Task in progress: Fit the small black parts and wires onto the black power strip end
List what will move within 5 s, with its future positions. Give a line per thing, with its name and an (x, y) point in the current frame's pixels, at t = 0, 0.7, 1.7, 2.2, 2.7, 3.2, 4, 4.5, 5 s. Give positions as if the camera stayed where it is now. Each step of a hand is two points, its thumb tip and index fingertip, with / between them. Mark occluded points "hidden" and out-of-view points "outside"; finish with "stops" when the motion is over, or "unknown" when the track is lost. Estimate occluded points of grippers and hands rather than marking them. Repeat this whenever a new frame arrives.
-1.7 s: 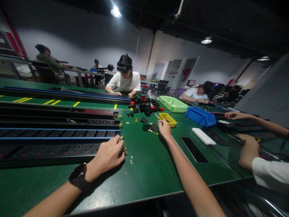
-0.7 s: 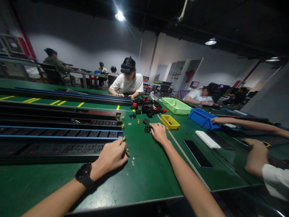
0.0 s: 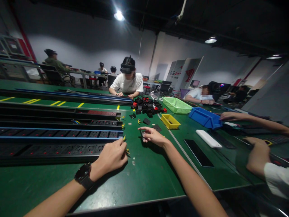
small black socket part: (144, 137) (130, 150) stops
left hand: (124, 153)/(123, 152) (131, 161)/(124, 152) (125, 153)/(123, 153) stops
right hand: (142, 137)/(138, 130) (130, 154)/(131, 151) (129, 152)/(130, 151) (130, 153)/(129, 150) (138, 129)/(138, 135) (141, 127)/(140, 132) (140, 128)/(138, 132) (140, 128)/(138, 133) (139, 128)/(137, 134)

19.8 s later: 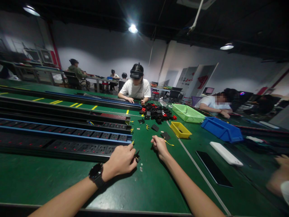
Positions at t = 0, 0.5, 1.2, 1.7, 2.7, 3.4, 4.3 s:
long yellow-green wire: (170, 144) (170, 144) (170, 144) (170, 144) (164, 140) (155, 140) (154, 142)
right hand: (152, 136)/(152, 142) (152, 136)/(152, 142) (152, 136)/(152, 142) (155, 132)/(154, 140) (164, 141)/(163, 141) (156, 141)/(155, 140) (155, 142)/(156, 142)

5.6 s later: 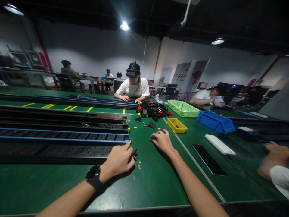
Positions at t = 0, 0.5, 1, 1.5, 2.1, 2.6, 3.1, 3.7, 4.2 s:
flat black plastic cover: (162, 131) (162, 131) (163, 132) (164, 131) (158, 133) stops
short yellow-green wire: (144, 125) (144, 125) (144, 125) (144, 125) (144, 125) (144, 125) (144, 126) (140, 127) (135, 128)
right hand: (152, 138)/(151, 140) (169, 131)/(168, 129) (161, 135)/(166, 129) (166, 133)/(166, 127) (163, 136)/(159, 135) (159, 132)/(155, 131) (148, 126)/(147, 126) (143, 126)/(143, 128) (137, 127)/(137, 127)

